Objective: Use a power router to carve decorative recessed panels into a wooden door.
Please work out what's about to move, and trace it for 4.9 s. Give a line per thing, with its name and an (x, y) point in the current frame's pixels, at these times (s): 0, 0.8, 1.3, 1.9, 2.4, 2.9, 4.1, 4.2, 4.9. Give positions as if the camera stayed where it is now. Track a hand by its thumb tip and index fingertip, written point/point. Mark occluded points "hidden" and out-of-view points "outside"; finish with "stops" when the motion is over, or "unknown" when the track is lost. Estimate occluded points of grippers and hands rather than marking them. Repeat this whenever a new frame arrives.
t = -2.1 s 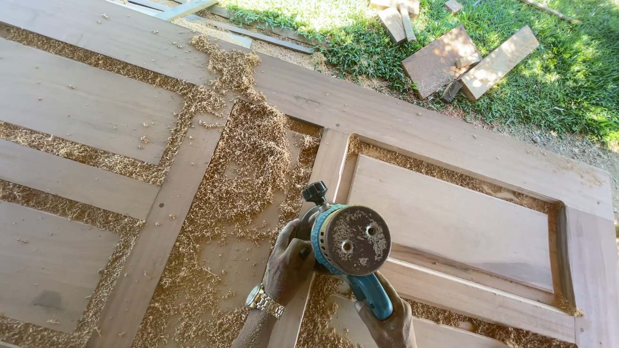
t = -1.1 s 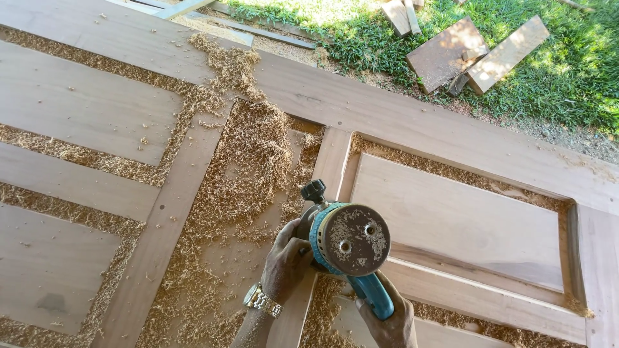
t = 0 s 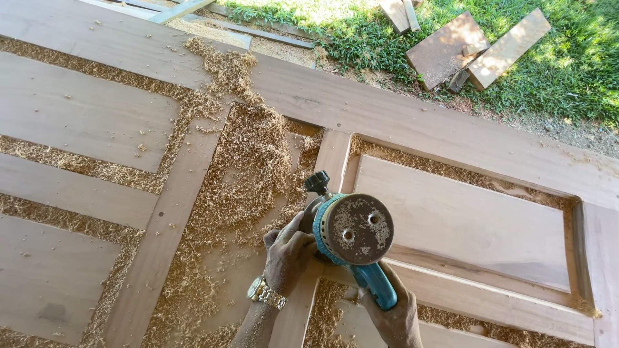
teal power router: (349, 234) (356, 215) (360, 206) (364, 190) (364, 181) (368, 169) (386, 142) stops
left hand: (315, 244)/(311, 238) (322, 227)/(318, 221) (326, 217)/(322, 213) (330, 205)/(323, 201) (331, 199)/(322, 197) (332, 186)/(323, 182) (342, 167)/(334, 155) stops
right hand: (363, 290)/(377, 259) (369, 271)/(384, 244) (371, 261)/(387, 234) (373, 247)/(388, 222) (372, 237)/(386, 214) (374, 226)/(383, 211) (394, 193)/(403, 167) (394, 194)/(402, 165) (397, 189)/(406, 163)

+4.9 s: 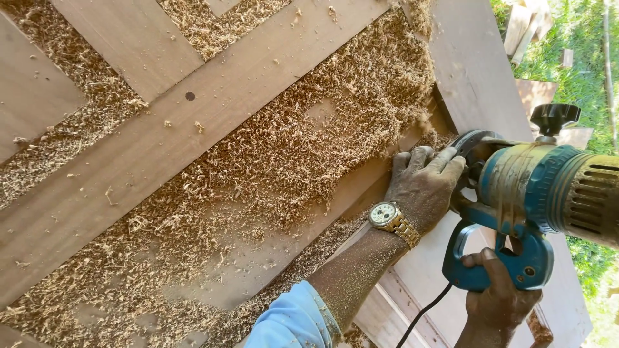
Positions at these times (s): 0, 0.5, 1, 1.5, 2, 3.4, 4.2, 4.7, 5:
teal power router: (534, 193) (532, 192) (540, 190) (552, 195) (557, 203) (388, 263) (421, 273) (415, 258) (412, 256)
left hand: (449, 175)/(458, 157) (446, 175)/(458, 156) (452, 173)/(464, 151) (459, 179)/(476, 156) (450, 180)/(477, 163) (321, 243)/(328, 223) (350, 259)/(349, 240) (347, 244)/(353, 228) (349, 246)/(358, 223)
right hand: (486, 253)/(518, 233) (487, 252)/(519, 232) (492, 249)/(523, 230) (499, 255)/(532, 234) (504, 262)/(527, 249) (345, 330)/(349, 324) (375, 345)/(399, 319) (375, 332)/(401, 300) (373, 326)/(399, 298)

